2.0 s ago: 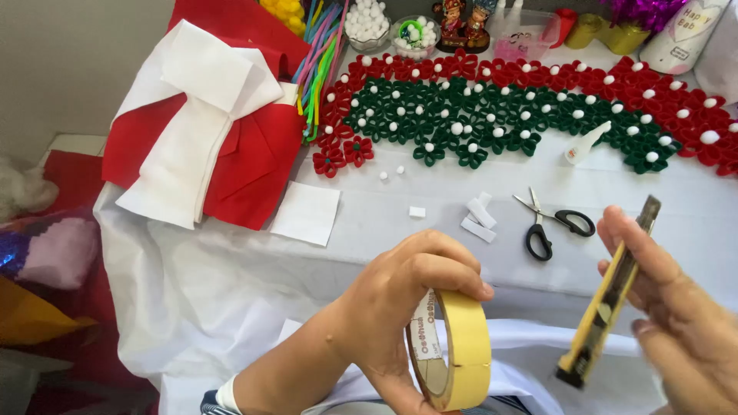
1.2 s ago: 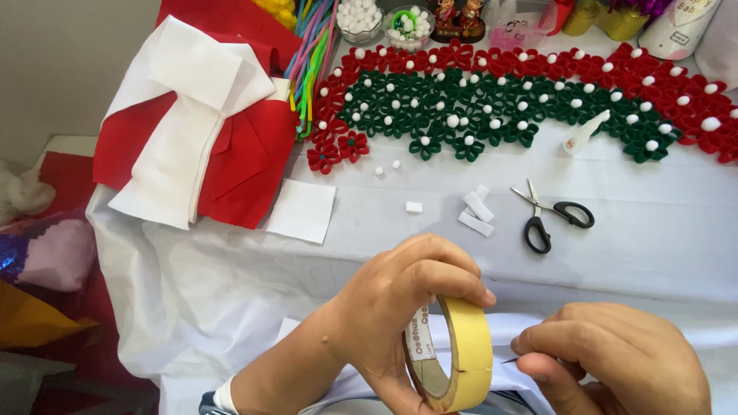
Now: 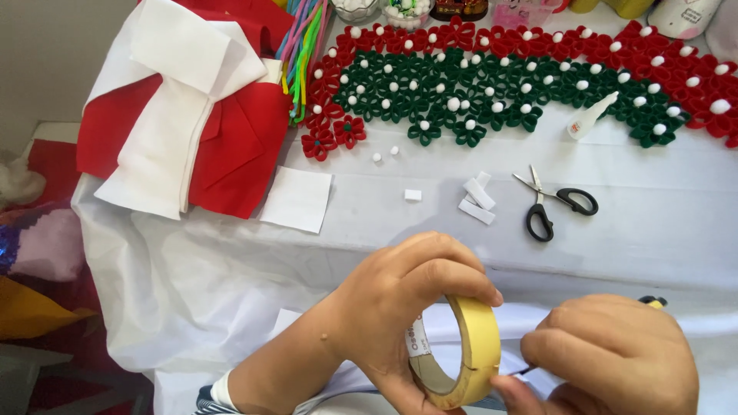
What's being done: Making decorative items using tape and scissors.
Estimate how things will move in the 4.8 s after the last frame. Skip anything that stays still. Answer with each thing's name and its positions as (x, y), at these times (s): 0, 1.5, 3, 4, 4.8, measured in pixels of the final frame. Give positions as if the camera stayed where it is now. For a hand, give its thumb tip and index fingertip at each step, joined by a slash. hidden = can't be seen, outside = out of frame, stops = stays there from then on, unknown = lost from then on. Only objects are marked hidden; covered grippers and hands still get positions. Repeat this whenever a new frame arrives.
yellow and black utility knife: (600, 331) (587, 331) (579, 326) hidden (588, 326)
right hand: (490, 372)/(526, 370) (484, 364)/(511, 365) (494, 369)/(517, 368) (484, 367)/(507, 365) (493, 354)/(514, 358)

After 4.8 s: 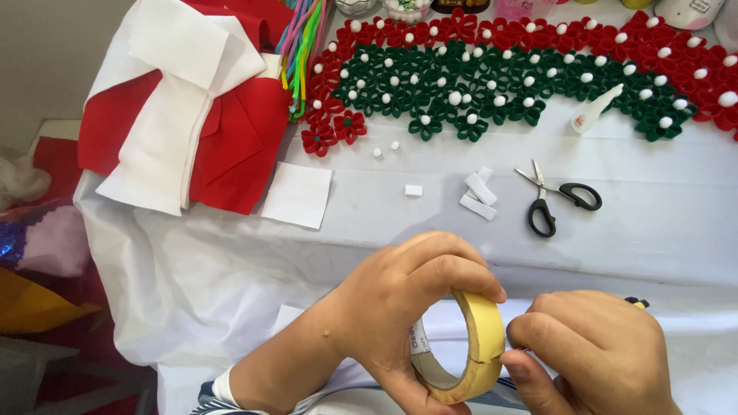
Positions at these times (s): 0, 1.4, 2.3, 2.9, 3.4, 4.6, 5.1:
yellow tape roll: (458, 346) (460, 342) (465, 331) (471, 341) (472, 347) (472, 343) (481, 346)
yellow and black utility knife: (593, 325) (591, 330) (517, 343) (519, 360) (591, 331) (566, 332) (583, 334)
left hand: (472, 400)/(491, 295) (476, 398)/(491, 288) (491, 356)/(488, 274) (493, 359)/(498, 290) (493, 370)/(496, 291) (492, 363)/(497, 287) (495, 396)/(500, 283)
right hand: (495, 353)/(516, 357) (480, 354)/(517, 352) (489, 360)/(514, 362) (486, 369)/(511, 373) (488, 365)/(528, 356) (488, 359)/(516, 360) (495, 378)/(528, 365)

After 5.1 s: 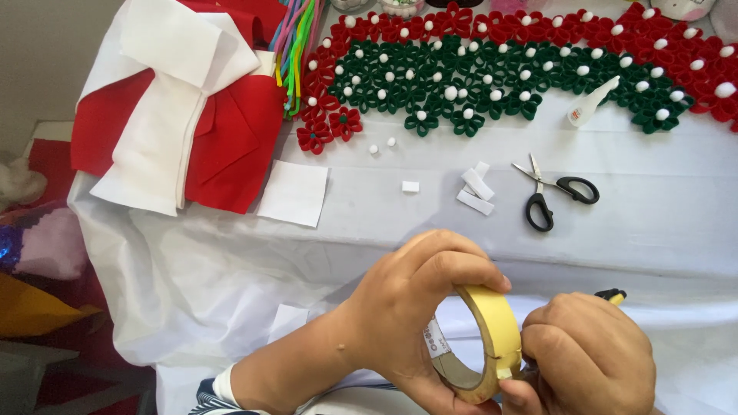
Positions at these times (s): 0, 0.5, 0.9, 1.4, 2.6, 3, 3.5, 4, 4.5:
yellow tape roll: (475, 344) (482, 334) (478, 295) (467, 256) (427, 219) (421, 216) (413, 212) (432, 225) (465, 246)
yellow and black utility knife: (579, 329) (566, 334) (590, 321) (640, 312) (647, 343) (653, 344) (663, 347) (705, 334) (659, 286)
strip of yellow tape: hidden hidden (528, 308) (521, 303) (464, 331) (465, 334) (469, 335) (498, 339) (549, 282)
left hand: (491, 393)/(493, 280) (474, 408)/(518, 276) (482, 398)/(496, 237) (403, 234)/(470, 194) (401, 184)/(438, 190) (393, 180)/(432, 190) (387, 183)/(403, 171) (445, 221)/(421, 174) (476, 298)/(447, 207)
right hand: (491, 374)/(524, 360) (525, 323)/(544, 336) (532, 309)/(562, 327) (531, 326)/(572, 328) (507, 388)/(546, 390) (528, 390)/(559, 396) (539, 389)/(570, 395) (557, 389)/(600, 374) (605, 266)/(641, 294)

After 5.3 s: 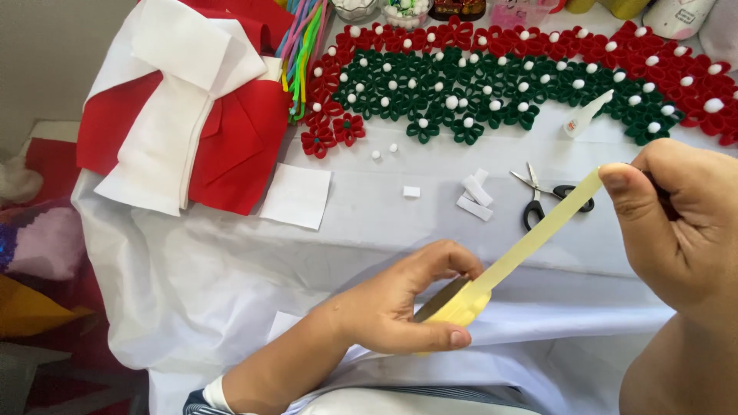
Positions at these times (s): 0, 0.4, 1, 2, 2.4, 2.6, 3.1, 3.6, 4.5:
yellow tape roll: (452, 309) (458, 327) (446, 305) (429, 339) (428, 332) (432, 328) (436, 308) (443, 309) (443, 306)
yellow and black utility knife: (666, 205) (633, 212) (587, 308) (535, 306) (553, 302) (566, 310) (551, 316) (543, 310) (539, 295)
strip of yellow tape: (540, 234) (532, 250) (478, 277) (481, 294) (475, 289) (475, 284) (470, 267) (468, 265) (451, 243)
left hand: (459, 336)/(477, 282) (460, 375)/(504, 328) (470, 357)/(493, 272) (474, 376)/(492, 287) (474, 366)/(493, 284) (475, 366)/(492, 278) (481, 312)/(468, 253) (477, 299)/(469, 253) (477, 312)/(452, 221)
right hand: (606, 158)/(625, 210) (580, 175)/(590, 216) (553, 330)/(547, 315) (498, 324)/(496, 319) (523, 310)/(511, 308) (530, 318)/(527, 313) (502, 316)/(491, 307) (491, 307)/(481, 294) (509, 303)/(515, 258)

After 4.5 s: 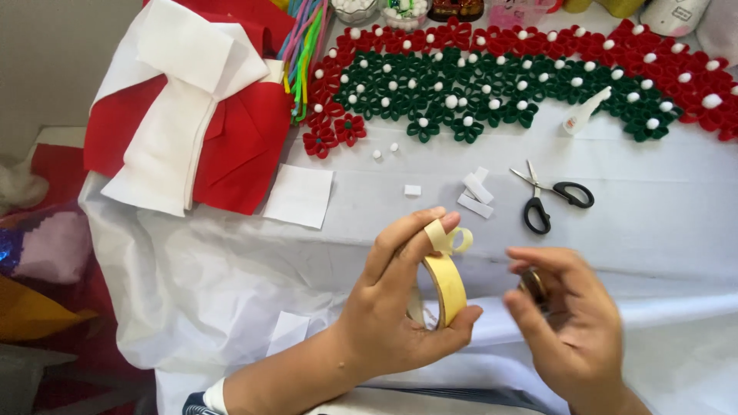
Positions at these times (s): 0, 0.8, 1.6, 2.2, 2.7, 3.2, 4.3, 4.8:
yellow tape roll: (438, 293) (513, 254) (676, 214) stops
yellow and black utility knife: (535, 288) (555, 322) (608, 182) (614, 198) stops
strip of yellow tape: (447, 239) (416, 236) (455, 258) (461, 274) (465, 282) (510, 277) (502, 279) (500, 291)
left hand: (474, 306)/(448, 217) (432, 292)/(420, 215) (438, 288)/(459, 246) (450, 277)/(461, 271) (452, 282)/(460, 279) (468, 334)/(458, 326) (462, 294)/(460, 270) (463, 290)/(468, 275)
right hand: (506, 298)/(512, 254) (522, 320)/(527, 294) (603, 188)/(611, 171) (479, 300)/(478, 256) (479, 325)/(493, 313) (573, 251)/(578, 259) (546, 268)/(553, 261) (523, 311)/(519, 287)

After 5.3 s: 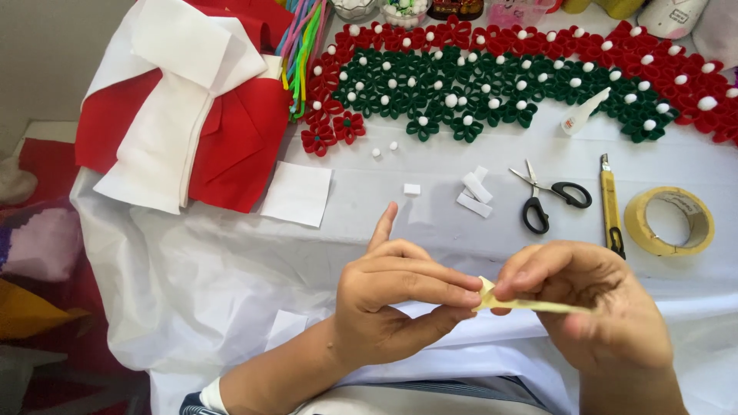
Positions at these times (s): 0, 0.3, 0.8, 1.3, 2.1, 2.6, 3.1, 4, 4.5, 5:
strip of yellow tape: (519, 303) (500, 300) (491, 303) (481, 320) (479, 312) (484, 304) (487, 270) (478, 287) (433, 276) (462, 300)
black-handled scissors: (547, 197) (547, 197) (547, 197) (547, 197) (547, 197) (547, 197) (547, 197) (547, 197) (554, 210) (639, 322)
left hand: (469, 312)/(467, 306) (458, 299)/(459, 293) (466, 323)/(457, 317) (470, 323)/(457, 314) (467, 304)/(483, 273) (445, 280)/(446, 255) (412, 261)/(412, 226) (466, 297)/(465, 282) (466, 300)/(440, 272) (467, 311)/(473, 292)
right hand: (568, 320)/(525, 284) (561, 346)/(514, 295) (489, 322)/(493, 310) (490, 320)/(486, 311) (510, 316)/(496, 311) (526, 316)/(512, 313) (572, 287)/(561, 274) (560, 218)/(583, 197) (542, 232)/(579, 219) (501, 318)/(605, 279)

